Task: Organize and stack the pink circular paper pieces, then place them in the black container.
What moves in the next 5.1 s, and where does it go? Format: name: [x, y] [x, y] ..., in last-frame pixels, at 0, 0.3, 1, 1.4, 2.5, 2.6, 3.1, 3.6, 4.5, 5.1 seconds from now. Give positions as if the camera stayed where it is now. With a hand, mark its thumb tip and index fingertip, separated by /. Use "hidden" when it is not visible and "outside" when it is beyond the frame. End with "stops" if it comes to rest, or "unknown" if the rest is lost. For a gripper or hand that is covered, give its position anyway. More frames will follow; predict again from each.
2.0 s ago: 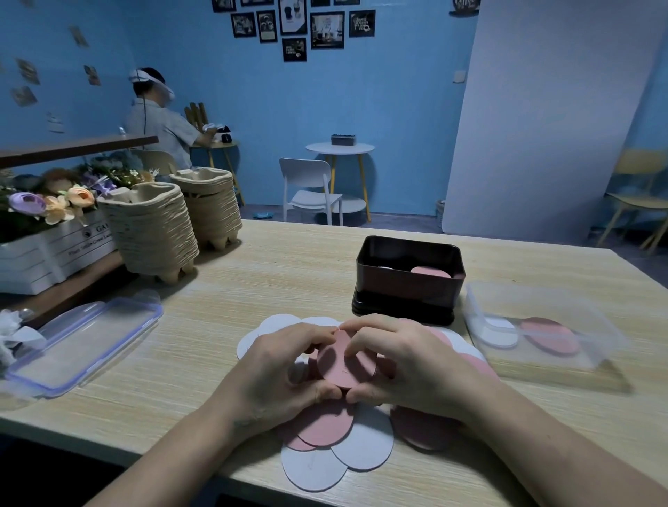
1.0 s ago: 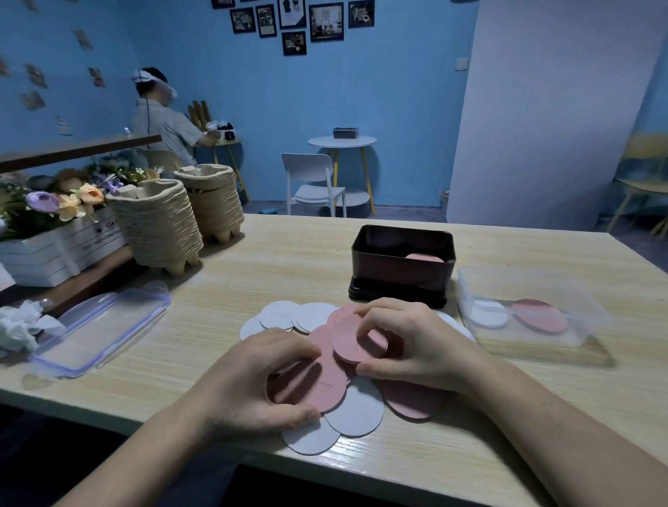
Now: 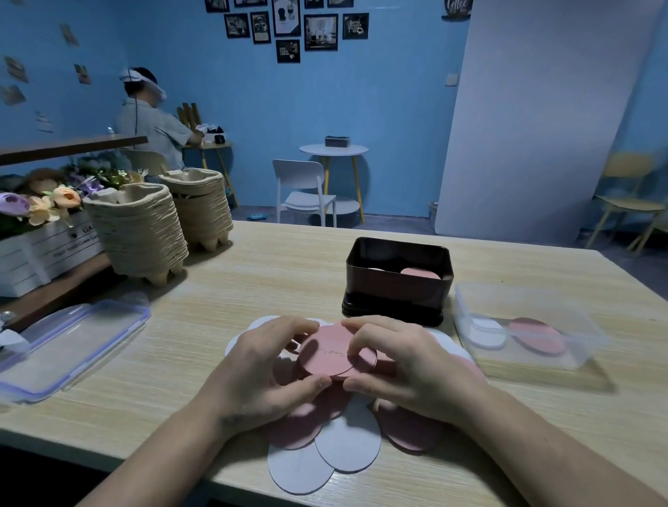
stack of pink paper circles: [353, 352] [341, 356] [337, 358] [333, 362] [410, 250] [420, 240] [415, 261] [415, 268] stops
left hand: [328, 379]/[321, 332] [331, 375]/[323, 333] [332, 389]/[330, 341] [328, 390]/[328, 342] [329, 322]/[333, 304] [330, 329]/[336, 308] [325, 330]/[332, 306] [327, 337]/[332, 312] [300, 333]/[303, 332] [318, 384]/[317, 342]
right hand: [343, 379]/[358, 357] [338, 386]/[347, 347] [337, 388]/[351, 359] [335, 390]/[348, 363] [406, 269]/[418, 251] [415, 258]/[431, 245] [405, 267]/[430, 261] [426, 272]/[427, 274] [348, 342]/[354, 344] [338, 366]/[343, 356]

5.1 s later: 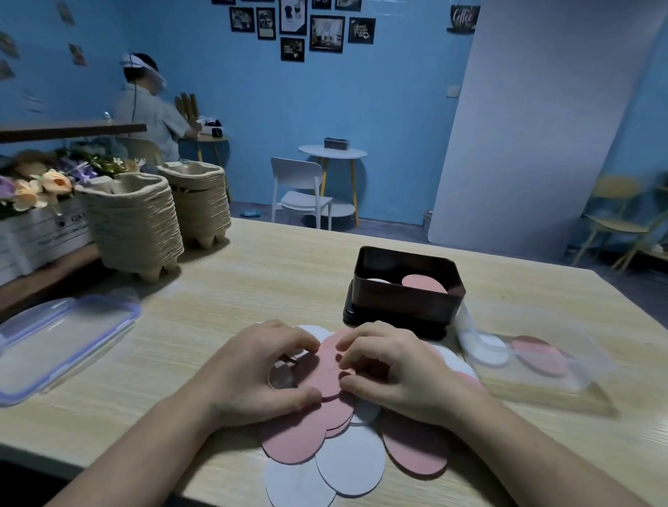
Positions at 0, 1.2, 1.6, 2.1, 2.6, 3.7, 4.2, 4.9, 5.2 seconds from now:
stack of pink paper circles: hidden [339, 363] [363, 352] [361, 355] [348, 355] [344, 361] [345, 363] [347, 378] [349, 377]
pink paper circle: [319, 374] hidden [336, 368] [310, 336] [341, 355] hidden hidden hidden hidden
pink paper circle: [292, 432] [292, 432] [292, 432] [292, 432] [292, 432] [292, 432] [292, 432] [284, 429] [290, 394]
left hand: [321, 398]/[320, 352] [310, 388]/[313, 354] [341, 391]/[343, 331] [310, 356]/[300, 326] [342, 385]/[333, 335] [333, 385]/[332, 342] [331, 385]/[332, 338] [278, 460]/[295, 396] [287, 421]/[295, 366]
right hand: [341, 379]/[346, 369] [333, 384]/[354, 365] [356, 375]/[381, 354] [358, 377]/[387, 358] [343, 378]/[354, 343] [345, 395]/[350, 350] [344, 391]/[349, 358] [348, 413]/[348, 371] [350, 416]/[347, 370]

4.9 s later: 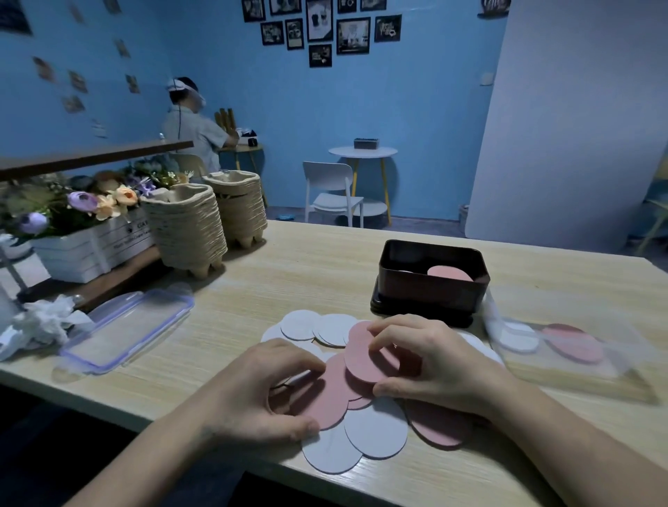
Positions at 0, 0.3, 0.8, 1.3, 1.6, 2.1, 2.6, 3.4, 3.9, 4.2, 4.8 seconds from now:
stack of pink paper circles: [372, 356] [373, 357] [374, 352] [360, 356] [358, 360] [358, 360] [365, 359] [387, 343] [371, 355] [363, 355] [361, 356]
pink paper circle: [316, 401] [321, 371] [350, 354] [357, 355] hidden hidden hidden hidden hidden hidden hidden
left hand: [311, 426]/[325, 372] [318, 393]/[324, 345] [353, 377]/[350, 332] [359, 384]/[354, 329] [359, 390]/[356, 333] [357, 386]/[349, 356] [357, 381]/[351, 355] [344, 379]/[338, 344] [353, 377]/[341, 341] [360, 376]/[341, 343] [354, 382]/[346, 340]
right hand: [372, 387]/[373, 352] [374, 390]/[372, 351] [372, 381]/[372, 355] [363, 385]/[367, 348] [362, 383]/[366, 353] [357, 385]/[370, 364] [364, 386]/[372, 362] [386, 364]/[392, 345] [363, 382]/[366, 342] [359, 381]/[371, 358] [360, 383]/[372, 350]

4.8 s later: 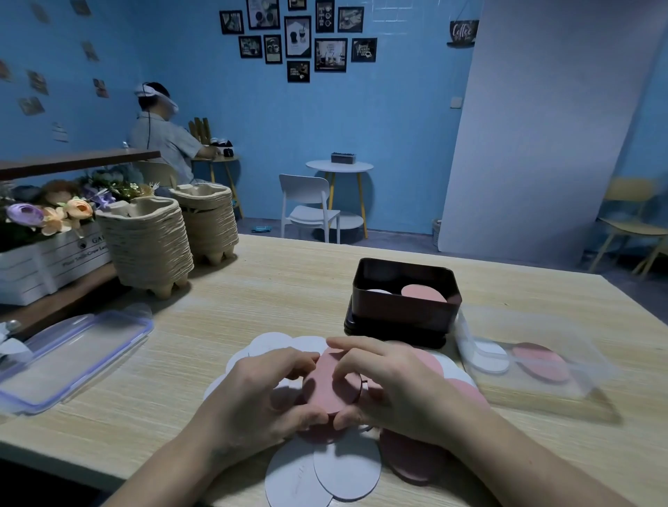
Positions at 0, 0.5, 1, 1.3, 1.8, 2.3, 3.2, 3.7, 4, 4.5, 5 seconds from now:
stack of pink paper circles: [333, 385] [335, 386] [338, 387] [339, 387] [359, 376] [363, 368] [344, 379] [333, 383] [333, 391] [365, 362] [368, 355]
pink paper circle: [323, 421] [323, 421] [323, 421] [323, 421] [322, 413] [312, 396] [325, 377] hidden hidden hidden hidden
left hand: [325, 414]/[317, 367] [326, 414]/[315, 379] [327, 412]/[315, 392] [324, 411]/[315, 388] [328, 450]/[329, 379] [314, 421]/[312, 380] [322, 403]/[312, 360] [328, 410]/[317, 371] [330, 415]/[315, 380] [331, 370]/[330, 343] [344, 375]/[342, 336]
right hand: [332, 415]/[344, 377] [334, 419]/[342, 379] [339, 417]/[347, 386] [337, 418]/[346, 383] [358, 404]/[366, 372] [362, 396]/[370, 368] [340, 408]/[353, 387] [332, 417]/[348, 386] [333, 420]/[349, 396] [366, 388]/[382, 367] [365, 377]/[380, 358]

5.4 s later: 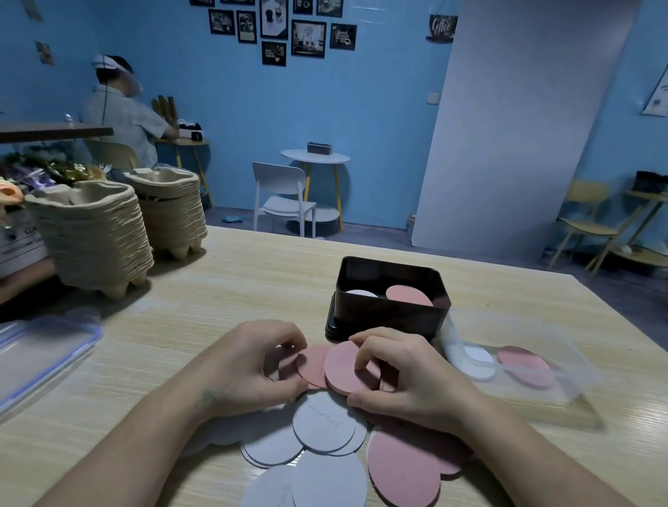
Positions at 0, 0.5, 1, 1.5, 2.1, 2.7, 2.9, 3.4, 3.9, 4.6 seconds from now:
stack of pink paper circles: [352, 369] [354, 369] [350, 369] [340, 362] [342, 360] [343, 374] [346, 375] [360, 345] [407, 277] [402, 290]
pink paper circle: [318, 365] [304, 363] [317, 355] [332, 359] hidden hidden hidden hidden hidden hidden
left hand: [305, 376]/[304, 353] [308, 380]/[316, 336] [322, 375]/[319, 339] [339, 378]/[323, 347] [338, 384]/[333, 341] [338, 400]/[338, 355] [341, 400]/[339, 355] [316, 359]/[318, 341] [312, 361]/[309, 354] [316, 365]/[315, 355]
right hand: [348, 395]/[366, 374] [349, 397]/[367, 374] [344, 398]/[359, 366] [337, 394]/[351, 372] [340, 386]/[355, 363] [343, 403]/[353, 370] [346, 406]/[351, 364] [359, 371]/[365, 339] [397, 288]/[420, 277] [395, 292]/[409, 287]

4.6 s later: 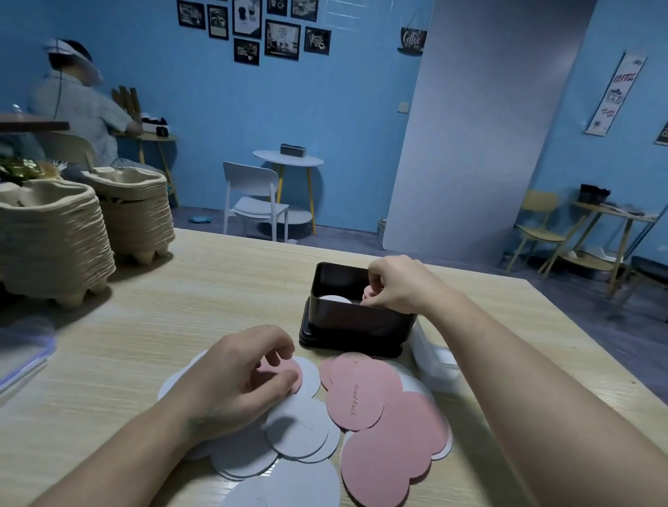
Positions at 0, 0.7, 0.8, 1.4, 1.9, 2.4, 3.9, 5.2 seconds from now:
pink paper circle: [279, 376] [276, 377] [276, 378] [272, 377] [281, 364] [307, 368] [333, 376] [428, 428]
pink paper circle: [355, 404] [355, 404] [355, 404] [353, 404] [326, 390] [313, 371] [334, 378] [425, 429]
pink paper circle: [375, 468] [375, 468] [375, 468] [375, 468] [375, 468] [375, 468] [375, 468] [362, 421]
left hand: [291, 373]/[290, 363] [264, 369]/[269, 351] [265, 377]/[270, 354] [264, 394]/[279, 361] [274, 381]/[280, 348] [309, 391]/[302, 350] [329, 396]/[313, 378] [368, 460]/[351, 410]
right hand: [367, 298]/[382, 293] [326, 357]/[338, 352] [315, 379]/[323, 370] [381, 414]/[336, 384] [330, 410]/[329, 374] [313, 395]/[313, 348] [326, 395]/[338, 367] [418, 450]/[418, 407]

